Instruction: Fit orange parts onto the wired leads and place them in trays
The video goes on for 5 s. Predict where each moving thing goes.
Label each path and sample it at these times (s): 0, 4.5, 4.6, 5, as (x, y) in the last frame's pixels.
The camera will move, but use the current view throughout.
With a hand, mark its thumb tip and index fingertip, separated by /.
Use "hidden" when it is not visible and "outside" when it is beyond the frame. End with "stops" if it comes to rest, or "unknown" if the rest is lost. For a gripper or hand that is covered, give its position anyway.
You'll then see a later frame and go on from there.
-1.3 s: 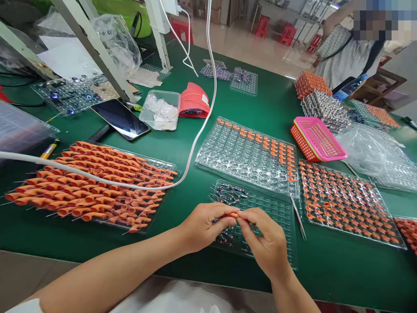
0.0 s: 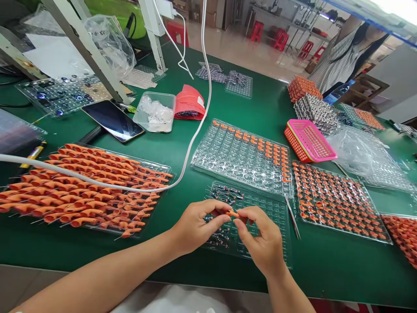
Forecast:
orange plastic part: (223, 126) (231, 125) (235, 127) (234, 215)
left hand: (227, 216)/(232, 211) (233, 121)/(229, 118) (235, 123)/(232, 123) (233, 211)/(236, 201)

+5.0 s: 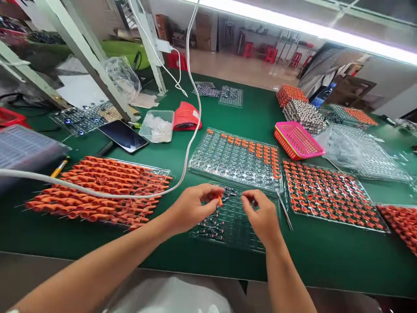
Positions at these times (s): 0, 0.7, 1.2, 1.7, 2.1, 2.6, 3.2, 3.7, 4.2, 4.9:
orange plastic part: (220, 201) (215, 194) (211, 196) (208, 202) hidden hidden hidden hidden (204, 197) (218, 199)
wire lead with dark bead: hidden hidden (231, 206) (222, 205) (221, 205) (222, 203) (224, 203) (227, 204) (237, 200) (235, 201)
left hand: (220, 199)/(224, 191) (218, 194)/(221, 191) (214, 198)/(219, 198) (224, 205)/(217, 211) (222, 203)/(218, 209) (221, 201)/(215, 205) (218, 203)/(218, 210) (216, 203)/(217, 210) (217, 199)/(215, 203) (221, 202)/(226, 201)
right hand: (245, 198)/(241, 197) (234, 192)/(231, 196) (234, 204)/(232, 207) (228, 211)/(223, 209) (229, 211)/(223, 209) (229, 207)/(225, 207) (230, 206)/(228, 209) (230, 204)/(228, 208) (240, 199)/(238, 204) (239, 205)/(237, 205)

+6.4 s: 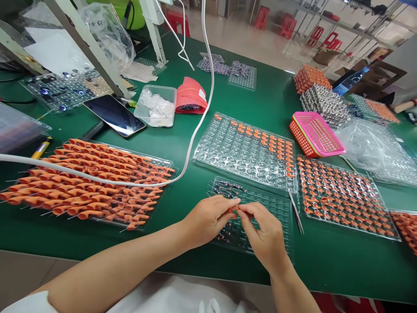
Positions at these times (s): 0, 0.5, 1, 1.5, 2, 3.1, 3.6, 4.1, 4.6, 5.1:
orange plastic part: (234, 208) (238, 206) (239, 208) (240, 208) (240, 209) (242, 206) (207, 207) (129, 166) (131, 161) hidden
left hand: (235, 214)/(241, 203) (235, 211)/(239, 205) (235, 213)/(242, 207) (235, 213)/(242, 208) (234, 212)/(242, 210) (233, 209)/(239, 207) (194, 206)/(198, 207) (127, 164)/(130, 170) (129, 163)/(131, 163) (229, 111)/(226, 106)
right hand: (242, 213)/(237, 212) (249, 215)/(248, 207) (248, 216)/(244, 212) (247, 216)/(243, 212) (248, 216)/(242, 213) (251, 210)/(248, 215) unknown

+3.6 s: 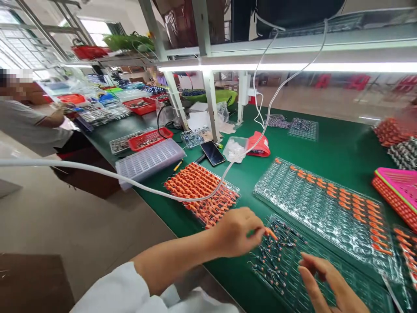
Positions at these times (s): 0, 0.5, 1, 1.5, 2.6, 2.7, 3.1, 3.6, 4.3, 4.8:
orange plastic part: (271, 234) (217, 185) (219, 182) hidden hidden hidden hidden hidden hidden hidden
orange plastic part: (278, 161) (278, 161) (278, 161) (281, 160) (292, 240) (289, 237) (281, 231) (277, 243) (273, 239) hidden
wire lead with dark bead: hidden hidden hidden hidden hidden hidden (294, 243) (298, 255) (297, 249) (298, 253)
left hand: (261, 228)/(262, 231) (217, 183)/(216, 187) (219, 183)/(218, 183) (292, 158)/(289, 155) (294, 242)/(298, 246) (294, 241)/(297, 244) (284, 230)/(286, 231) (299, 258)/(293, 259) (297, 248)/(290, 253) (298, 247)/(285, 250)

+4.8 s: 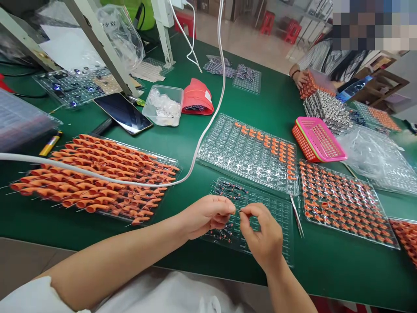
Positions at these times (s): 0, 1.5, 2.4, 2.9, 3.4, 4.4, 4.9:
orange plastic part: hidden (229, 201) (233, 205) (235, 208) (234, 209) (241, 209) (241, 209)
wire lead with dark bead: (238, 211) (251, 206) (244, 207) (239, 207) hidden hidden hidden
left hand: (238, 209)/(227, 214) (234, 200)/(237, 201) (233, 207)/(243, 199) (232, 208)/(244, 201) (231, 210)/(243, 193) (236, 212)/(242, 208) (237, 213)/(242, 209)
right hand: (245, 216)/(242, 216) (256, 210)/(253, 211) (250, 212)/(246, 210) (244, 214)/(239, 213) (240, 214)/(234, 209) (249, 216)/(245, 212) (249, 217)/(245, 212)

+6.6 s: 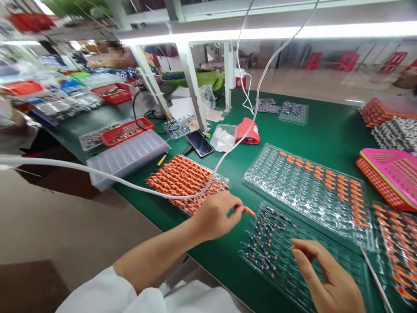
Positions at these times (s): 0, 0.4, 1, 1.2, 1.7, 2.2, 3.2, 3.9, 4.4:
orange plastic part: (249, 211) (194, 183) (198, 181) (198, 181) hidden hidden hidden hidden hidden
orange plastic part: (283, 153) (283, 153) (283, 153) (283, 153) (283, 153) (290, 158) (278, 222) (270, 222) (268, 221)
left hand: (240, 206)/(242, 210) (196, 179)/(196, 183) (199, 180)/(198, 183) (200, 179)/(199, 182) (247, 169)/(248, 168) (294, 161)/(289, 158) (281, 224)/(283, 226) (273, 222)/(275, 225) (272, 226)/(273, 227)
right hand: (299, 255)/(296, 247) (296, 258)/(293, 248) (295, 262)/(290, 250) (294, 263)/(289, 252) (297, 263)/(293, 255) (296, 252)/(289, 250) (285, 231)/(280, 228) (286, 232)/(282, 228) (292, 234)/(284, 223)

